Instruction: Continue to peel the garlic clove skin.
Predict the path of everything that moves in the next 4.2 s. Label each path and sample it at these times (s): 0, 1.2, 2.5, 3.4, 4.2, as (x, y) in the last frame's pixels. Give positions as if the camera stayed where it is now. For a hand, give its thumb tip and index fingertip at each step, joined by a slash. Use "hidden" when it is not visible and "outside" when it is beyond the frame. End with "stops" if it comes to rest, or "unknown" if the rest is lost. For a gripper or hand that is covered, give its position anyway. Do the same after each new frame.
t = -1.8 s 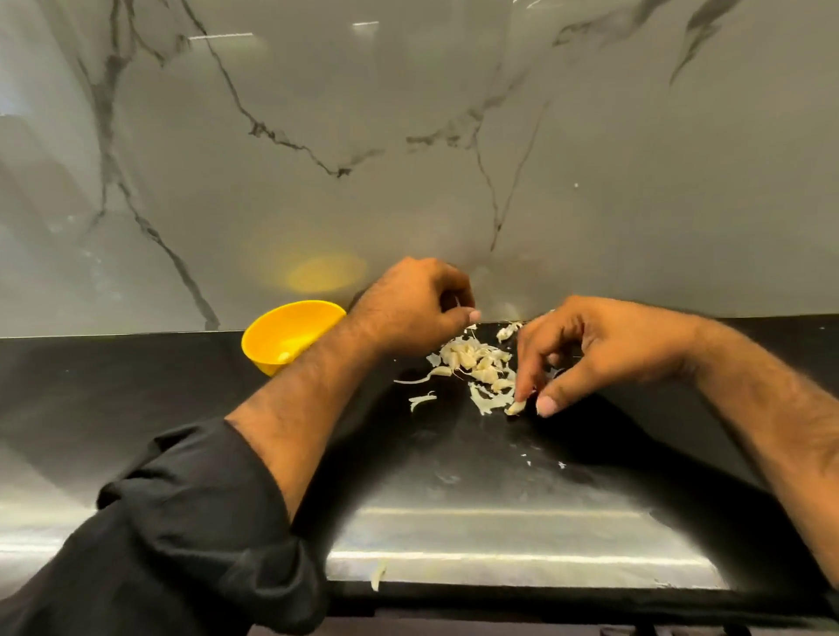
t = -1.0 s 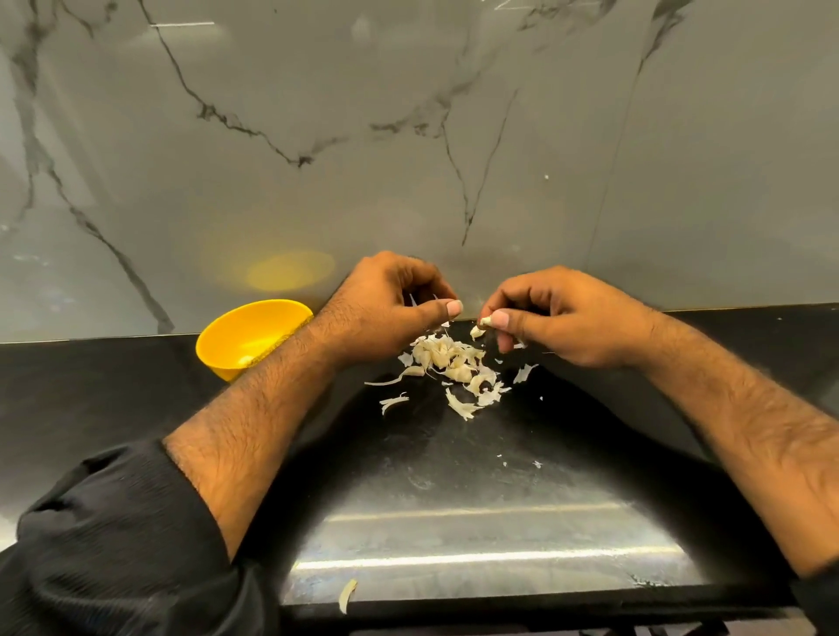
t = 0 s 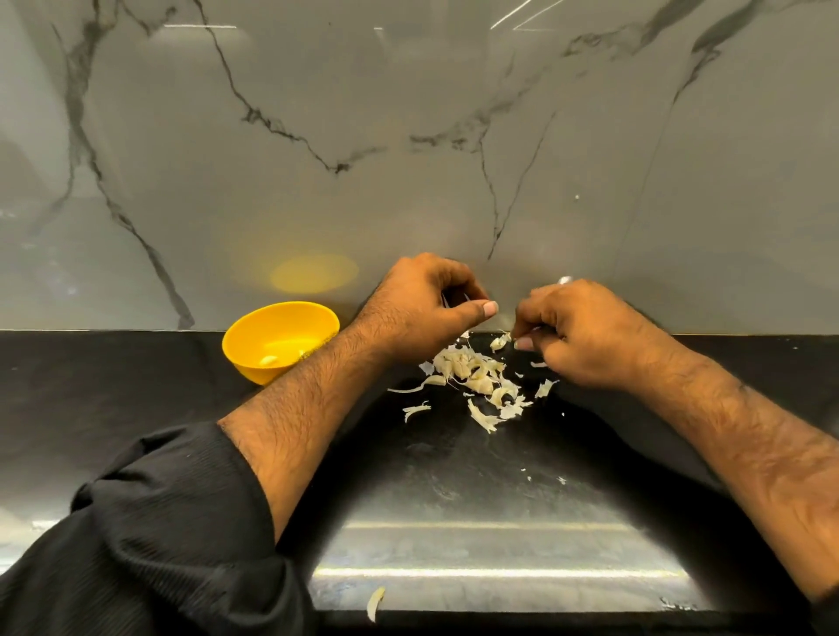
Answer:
left hand: (493, 300)/(481, 305) (485, 303)/(470, 305) (483, 306)/(471, 307) (500, 319)/(497, 317) (494, 322)/(488, 306)
right hand: (521, 340)/(517, 343) (515, 360)/(510, 364) (512, 365)/(525, 359) (527, 310)/(520, 309) (532, 316)/(518, 306)

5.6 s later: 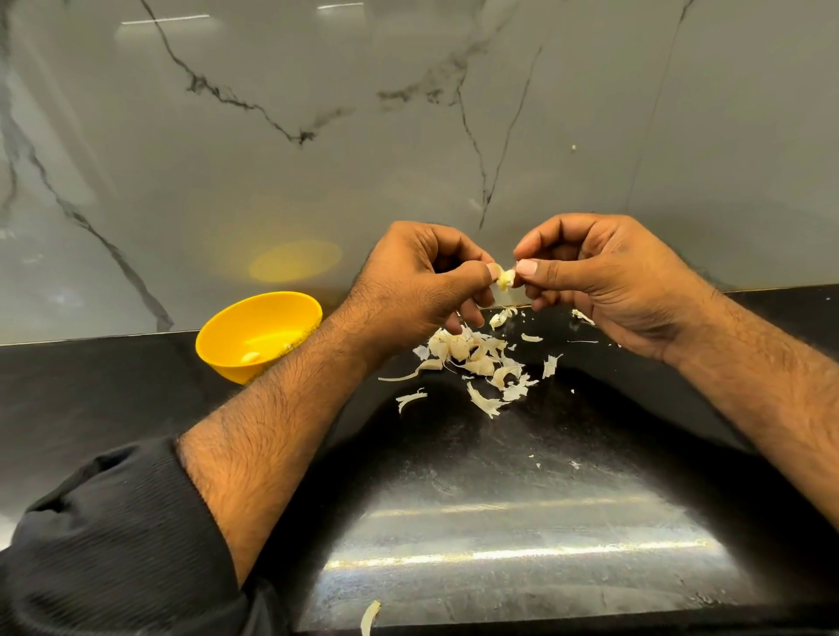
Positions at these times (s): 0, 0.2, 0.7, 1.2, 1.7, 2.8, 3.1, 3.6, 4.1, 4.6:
small garlic clove: (506, 278) (518, 283) (532, 276) (511, 253) (507, 259) (535, 255) (541, 252) (541, 244) (511, 248) (503, 252)
pale garlic clove: hidden hidden hidden hidden hidden hidden hidden hidden (523, 234) (527, 252)
left hand: (482, 273)/(484, 279) (491, 278)/(493, 287) (473, 276)/(471, 284) (468, 256)/(481, 263) (485, 280)/(485, 258) (517, 266)/(515, 253) (518, 266)/(523, 252) (514, 260)/(519, 247) (502, 267)/(499, 232) (490, 264)/(485, 235)
right hand: (526, 273)/(515, 259) (531, 270)/(529, 237) (537, 262)/(550, 223) (535, 240)/(557, 211) (531, 247)/(527, 231) (541, 247)/(545, 269) (547, 247)/(558, 273) (547, 239)/(553, 260) (544, 240)/(534, 259) (545, 253)/(549, 263)

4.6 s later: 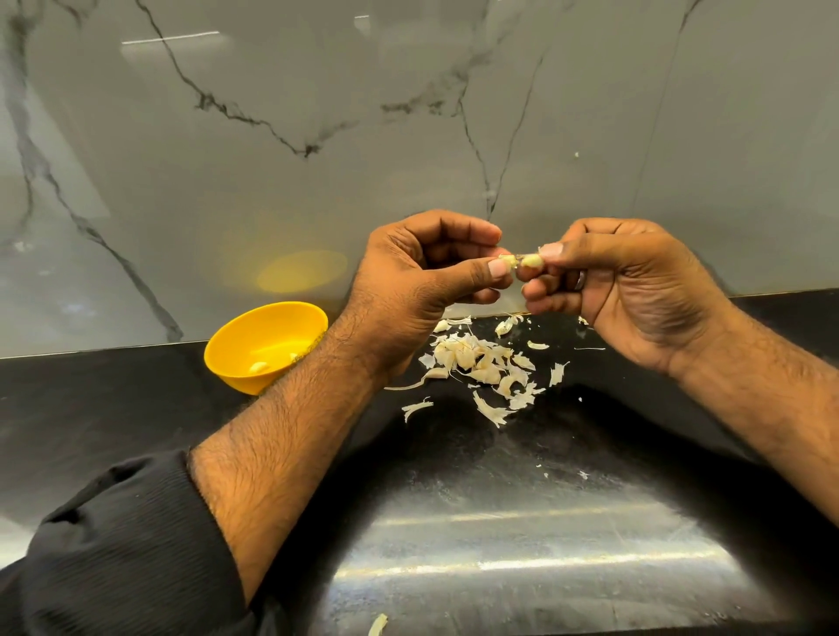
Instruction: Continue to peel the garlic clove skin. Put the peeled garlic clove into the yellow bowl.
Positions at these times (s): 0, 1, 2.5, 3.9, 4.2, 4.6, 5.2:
small garlic clove: (507, 261) (505, 278) (515, 278) (493, 259) (494, 265) (505, 282) (473, 269)
pale garlic clove: (531, 261) (538, 348) stops
left hand: (495, 273)/(489, 244) (489, 287)/(484, 277) (511, 288)/(499, 279) (485, 273)/(490, 261) (480, 277)/(483, 261) (494, 289)/(479, 262) (361, 266)/(352, 252)
right hand: (549, 261)/(554, 271) (522, 287)/(520, 283) (526, 286)/(520, 295) (519, 303)/(524, 311) (516, 294)/(513, 287) (516, 287)/(509, 271) (490, 274)/(477, 278)

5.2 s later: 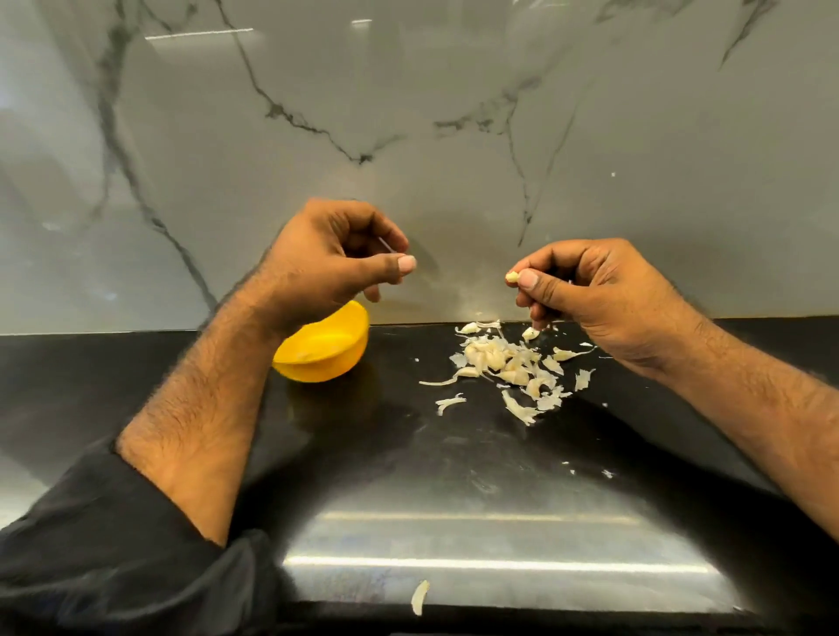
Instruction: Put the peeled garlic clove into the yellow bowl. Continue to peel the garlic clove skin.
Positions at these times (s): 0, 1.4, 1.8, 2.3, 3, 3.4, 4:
pale garlic clove: (564, 354) (564, 354) (551, 308) (550, 296) (545, 293) (544, 288) (546, 286)
left hand: (406, 268)/(397, 254) (520, 290)/(504, 292) (511, 292)/(504, 289) (526, 302)/(530, 289) (535, 306)/(533, 293) (533, 304)/(528, 287) (523, 296)/(528, 298)
right hand: (527, 283)/(513, 285) (564, 361)/(565, 349) (557, 309)/(554, 326) (564, 294)/(554, 320) (564, 302)/(548, 311) (563, 294)/(549, 298) (562, 291)/(557, 295)

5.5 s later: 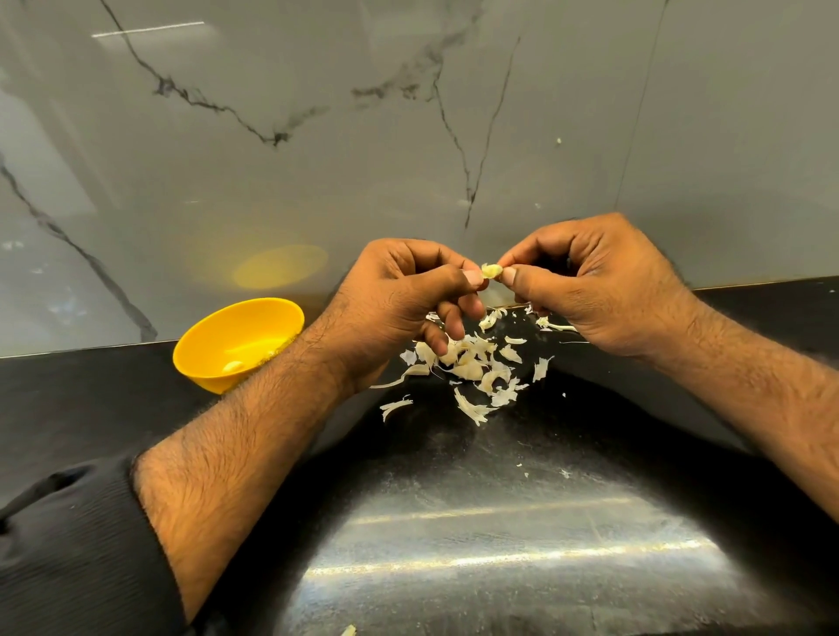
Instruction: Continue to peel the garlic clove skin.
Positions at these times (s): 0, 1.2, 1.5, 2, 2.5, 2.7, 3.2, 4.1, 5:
pale garlic clove: (492, 270) (495, 261) (487, 277) (481, 283) (484, 281) (484, 286) (480, 279) (479, 288) (485, 289)
left hand: (466, 281)/(473, 291) (470, 283)/(472, 244) (475, 283)/(479, 271) (477, 289)/(477, 283) (476, 289)/(471, 273) (479, 293)/(474, 283) (466, 290)/(468, 272) (474, 294)/(467, 286) (481, 293)/(471, 288)
right hand: (508, 269)/(503, 276) (508, 277)/(505, 300) (502, 282)/(495, 309) (496, 287)/(486, 297) (496, 285)/(484, 293) (499, 292)/(487, 297) (501, 282)/(491, 288) stops

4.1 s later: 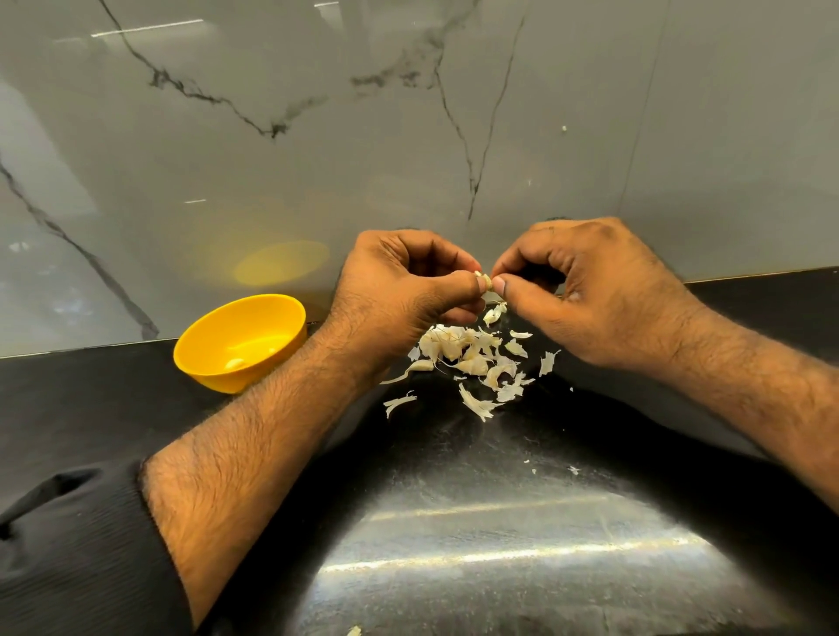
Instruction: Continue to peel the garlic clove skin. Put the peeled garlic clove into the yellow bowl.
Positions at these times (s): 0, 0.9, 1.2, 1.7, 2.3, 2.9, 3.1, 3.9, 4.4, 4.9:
pale garlic clove: (484, 281) (490, 282) (491, 275) (492, 267) (488, 271) (494, 280) (493, 275) (501, 293) (489, 293) (278, 316)
left hand: (479, 288)/(471, 280) (485, 286)/(475, 282) (481, 283)/(474, 277) (474, 276)/(481, 265) (482, 294)/(473, 263) (487, 294)/(473, 236) (487, 298)/(478, 232) (445, 261)/(417, 294) (403, 250)/(390, 256) (231, 245)/(214, 251)
right hand: (497, 278)/(496, 284) (500, 273)/(497, 286) (502, 267)/(499, 282) (511, 260)/(503, 276) (560, 281)/(537, 279) (497, 289)/(483, 265) (503, 269)/(492, 267) (509, 280)/(501, 282) (511, 306)/(501, 287) (283, 314)/(267, 305)

